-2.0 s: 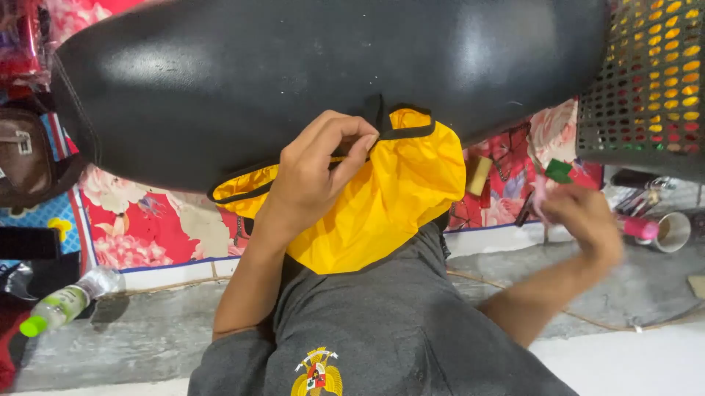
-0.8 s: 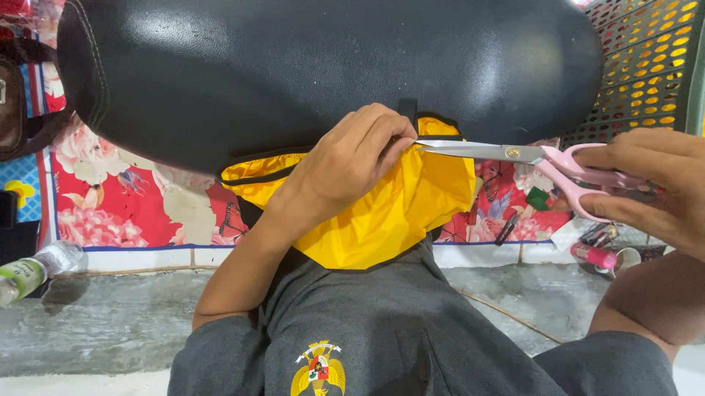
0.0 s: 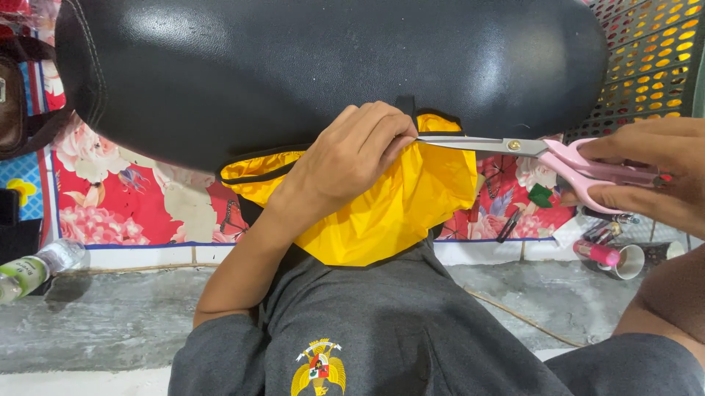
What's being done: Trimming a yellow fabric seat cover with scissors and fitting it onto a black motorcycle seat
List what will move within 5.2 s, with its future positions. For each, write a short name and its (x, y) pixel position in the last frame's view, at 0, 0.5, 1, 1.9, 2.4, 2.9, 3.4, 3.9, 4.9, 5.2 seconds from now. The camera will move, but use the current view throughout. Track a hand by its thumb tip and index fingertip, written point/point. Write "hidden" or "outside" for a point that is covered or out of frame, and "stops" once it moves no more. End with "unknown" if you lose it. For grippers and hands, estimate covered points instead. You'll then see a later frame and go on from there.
pink-handled scissors: (529, 147) (526, 144) (523, 143) (519, 143) (520, 139) (601, 146) (586, 180) (562, 169) (518, 154) (523, 136)
left hand: (408, 131)/(405, 134) (406, 129)/(402, 132) (408, 125)/(403, 130) (407, 133)/(404, 133) (404, 130)/(401, 133) (72, 145)/(99, 175) (91, 136)/(41, 125) (434, 153)/(412, 138) (424, 119)/(434, 109) (428, 151)/(433, 137)
right hand: (599, 192)/(583, 150) (593, 188)/(581, 145) (587, 187)/(579, 143) (584, 187)/(575, 140) (592, 181)/(582, 142) (643, 207)/(650, 163) (616, 229)/(608, 233) (567, 211)/(588, 194) (495, 198)/(518, 175) (485, 182)/(506, 162)

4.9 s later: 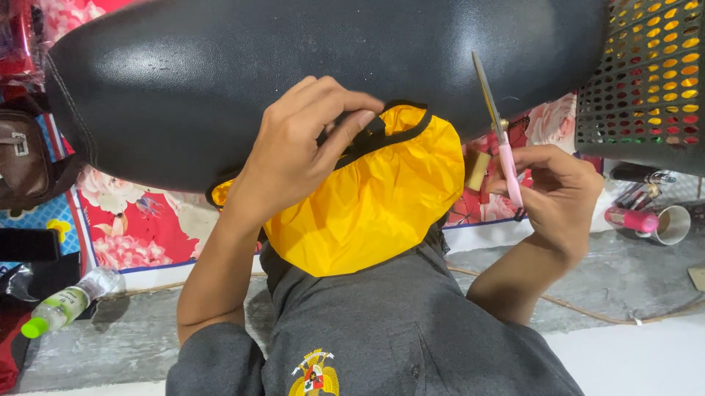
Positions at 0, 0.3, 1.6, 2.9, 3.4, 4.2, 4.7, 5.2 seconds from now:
pink-handled scissors: (501, 134) (497, 116) (460, 105) (466, 102) (466, 104) (511, 145) (417, 186) (416, 179)
left hand: (371, 120)/(381, 108) (393, 148)/(392, 134) (404, 144)/(405, 128) (414, 146)/(420, 132) (420, 148)/(424, 136) (398, 126)/(399, 125) (394, 87)/(398, 77) (398, 92)/(400, 83)
right hand: (483, 184)/(504, 156) (463, 170)/(483, 146) (418, 149)/(442, 133) (420, 151)/(444, 131) (419, 151)/(443, 133) (473, 223)/(481, 196) (427, 233)/(415, 229) (415, 225)/(410, 219)

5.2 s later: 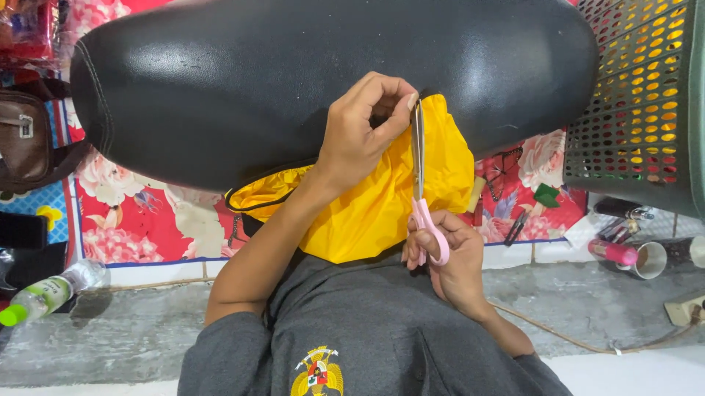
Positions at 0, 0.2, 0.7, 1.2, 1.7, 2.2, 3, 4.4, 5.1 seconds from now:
pink-handled scissors: (420, 189) (421, 189) (423, 188) (430, 188) (445, 189) (522, 149) (498, 138) (405, 91) (383, 110)
yellow fabric seat cover with black trim: (369, 200) (369, 201) (371, 202) (371, 203) (367, 197) (367, 197) (367, 197) (351, 214) (342, 217)
left hand: (412, 106)/(414, 99) (412, 107)/(413, 102) (415, 112)/(416, 103) (416, 108)/(416, 104) (356, 80)/(369, 102) (108, 159)/(122, 160) (133, 139)/(79, 109) (346, 176)/(381, 148) (353, 155)/(354, 141)
right hand: (417, 233)/(411, 227) (420, 233)/(412, 227) (430, 231)/(416, 231) (444, 227)/(423, 230) (452, 241)/(437, 238) (511, 195)/(492, 197) (482, 167)/(473, 174) (384, 151)/(400, 123) (367, 161)/(383, 134)

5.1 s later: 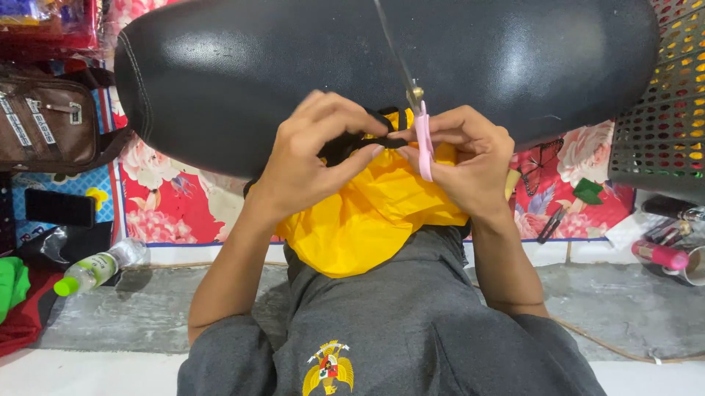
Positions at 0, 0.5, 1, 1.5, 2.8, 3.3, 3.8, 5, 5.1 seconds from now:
pink-handled scissors: (415, 99) (422, 95) (419, 94) (422, 94) (440, 101) (465, 71) (329, 61) (423, 81) (421, 83)
left hand: (382, 147)/(384, 132) (387, 155)/(388, 146) (388, 155)/(387, 146) (385, 147)/(380, 140) (406, 156)/(390, 142) (375, 163)/(388, 149) (348, 191)/(372, 162) (390, 141)/(392, 135) (392, 146)/(393, 136)
right hand: (396, 152)/(414, 125) (404, 149)/(420, 124) (402, 149)/(418, 123) (401, 146)/(418, 121) (405, 153)/(427, 132) (423, 136)/(447, 116) (372, 127)/(369, 102) (405, 142)/(427, 116) (405, 144)/(424, 117)

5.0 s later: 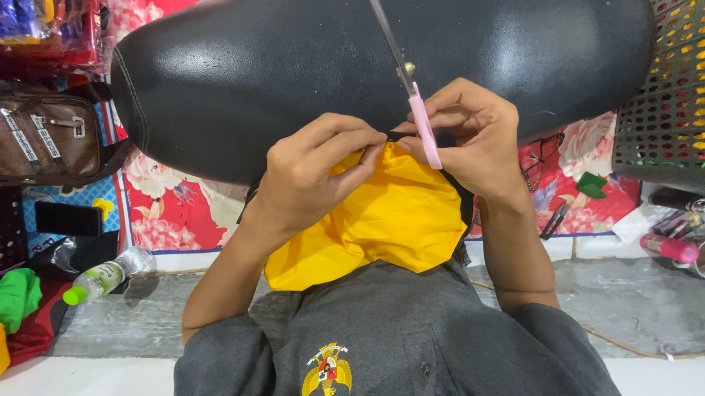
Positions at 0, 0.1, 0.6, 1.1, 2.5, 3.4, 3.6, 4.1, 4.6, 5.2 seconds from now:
pink-handled scissors: (409, 82) (406, 84) (391, 91) (389, 86) (389, 88) (396, 75) (400, 73) (400, 82) (400, 89) (416, 90)
left hand: (377, 144)/(378, 138) (379, 149)/(380, 139) (377, 151)/(378, 146) (375, 140)/(374, 144) (375, 152)/(375, 143) (374, 133)/(371, 136) (376, 127)/(373, 123) (367, 112)/(373, 128) (365, 115)/(374, 136) (365, 162)/(364, 143)

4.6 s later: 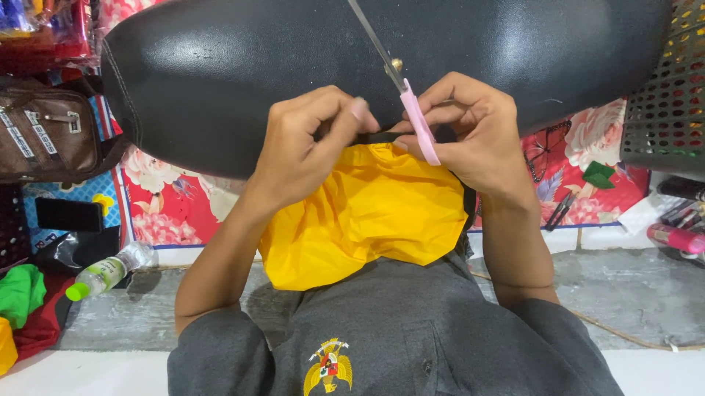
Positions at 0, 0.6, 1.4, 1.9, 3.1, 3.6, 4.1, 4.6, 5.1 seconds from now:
pink-handled scissors: (399, 79) (416, 80) (648, 188) (542, 168) (491, 124) (483, 116) (473, 122) (459, 129) (454, 129)
yellow fabric seat cover with black trim: (366, 212) (363, 211) (357, 197) (366, 194) (379, 216) (376, 217) (374, 217) stops
left hand: (361, 107)/(372, 129) (363, 156)/(361, 137) (395, 217)/(401, 209) (397, 208)/(401, 206) (420, 162)/(423, 143) (417, 151)/(423, 134) (414, 164)/(413, 149) (409, 159)/(407, 158) (400, 154)/(400, 156)
right hand: (392, 146)/(409, 115) (402, 140)/(421, 114) (626, 221)/(633, 219) (531, 194)/(545, 190) (430, 175)/(465, 152) (429, 162)/(457, 146) (421, 168)/(451, 154) (414, 173)/(443, 159) (413, 171)/(439, 156)

